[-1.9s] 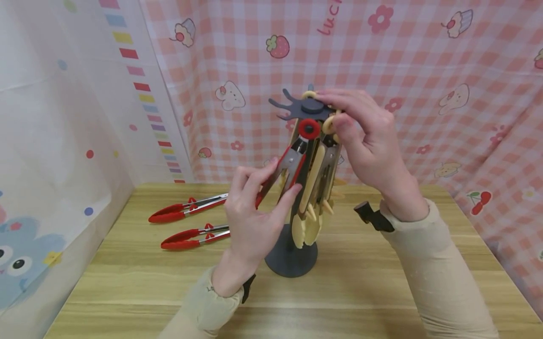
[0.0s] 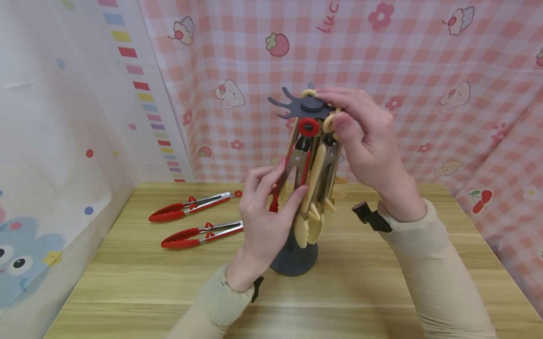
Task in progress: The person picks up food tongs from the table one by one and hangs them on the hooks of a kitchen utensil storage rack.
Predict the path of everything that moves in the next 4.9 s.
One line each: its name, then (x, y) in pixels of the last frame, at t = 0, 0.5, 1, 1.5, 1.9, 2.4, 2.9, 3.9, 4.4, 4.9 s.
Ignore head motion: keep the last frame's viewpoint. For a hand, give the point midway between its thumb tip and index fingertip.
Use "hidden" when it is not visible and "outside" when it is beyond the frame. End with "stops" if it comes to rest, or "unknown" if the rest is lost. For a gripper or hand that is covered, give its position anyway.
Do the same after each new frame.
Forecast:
left hand: (295, 175) (296, 178) (296, 179) (295, 180) (290, 183) (280, 191) (260, 196) (243, 210) (240, 215) (237, 219)
right hand: (320, 107) (321, 107) (320, 108) (320, 107) (320, 107) (317, 106) (296, 113) (292, 112) (299, 111) (302, 110)

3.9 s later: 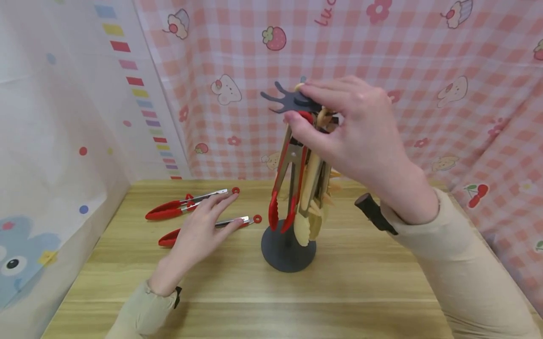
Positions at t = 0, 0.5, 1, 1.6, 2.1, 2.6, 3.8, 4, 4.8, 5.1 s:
left hand: (241, 208) (238, 212) (235, 216) (235, 221) (236, 222) (233, 223) (232, 224) (232, 223) (231, 217) (231, 214)
right hand: (290, 107) (297, 106) (300, 105) stops

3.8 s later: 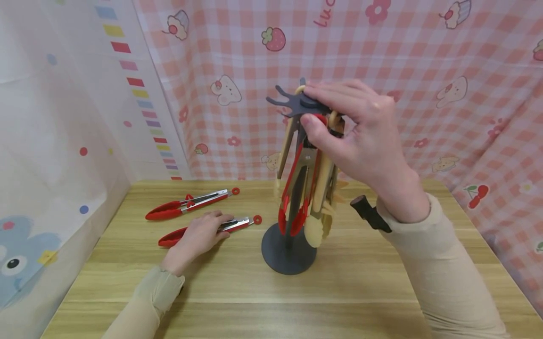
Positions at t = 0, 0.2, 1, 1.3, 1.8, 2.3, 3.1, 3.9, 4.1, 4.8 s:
red-tipped steel tongs: (212, 229) (212, 229) (213, 226) (213, 224) (215, 221) (216, 215) (220, 209) (229, 202) (232, 199) (245, 187)
left hand: (232, 224) (232, 224) (231, 217) (231, 215) (231, 210) (231, 206) (232, 203) (240, 197) (243, 195) (254, 184)

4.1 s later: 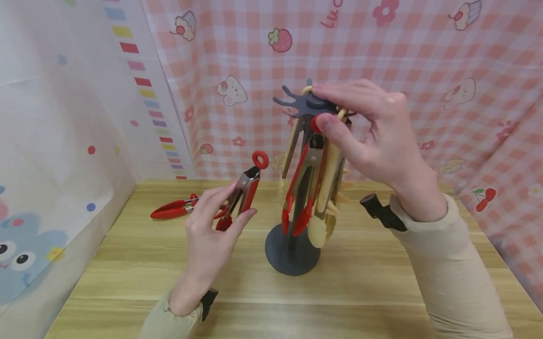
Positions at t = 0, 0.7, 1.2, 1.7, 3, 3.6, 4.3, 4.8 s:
red-tipped steel tongs: (238, 200) (251, 188) (261, 175) (263, 171) (271, 168) (275, 168) (277, 169) (281, 169)
left hand: (248, 195) (260, 185) (268, 176) (269, 172) (275, 169) (275, 168) (278, 167) (282, 166)

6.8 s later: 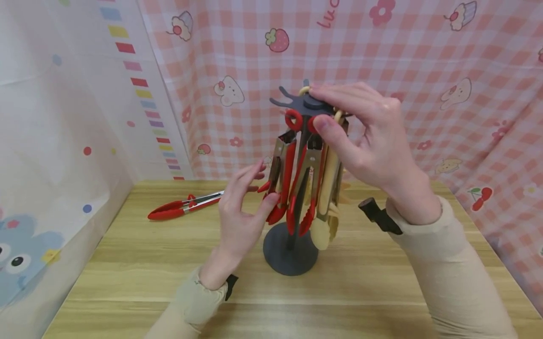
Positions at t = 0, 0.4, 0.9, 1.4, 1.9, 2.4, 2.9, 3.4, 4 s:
left hand: (269, 177) (258, 180) (242, 183) (231, 186) (226, 189) (222, 189) (221, 191) (220, 193) (219, 195)
right hand: (308, 109) (307, 111) (318, 116) unknown

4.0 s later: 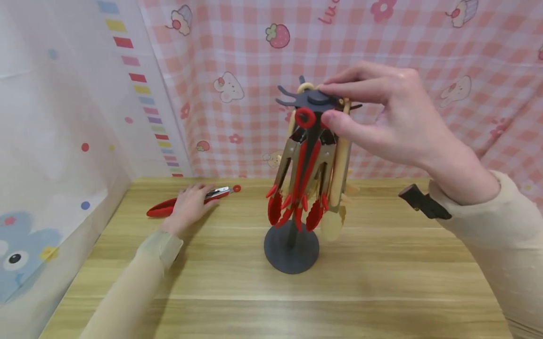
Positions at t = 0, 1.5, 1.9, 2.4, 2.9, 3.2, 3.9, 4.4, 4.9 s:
red-tipped steel tongs: (191, 202) (192, 202) (193, 202) (195, 200) (204, 194) (208, 191) (215, 186) (217, 183) (217, 179)
left hand: (218, 193) (217, 194) (217, 194) (217, 190) (221, 183) (223, 182) (227, 180) (229, 176) (228, 173)

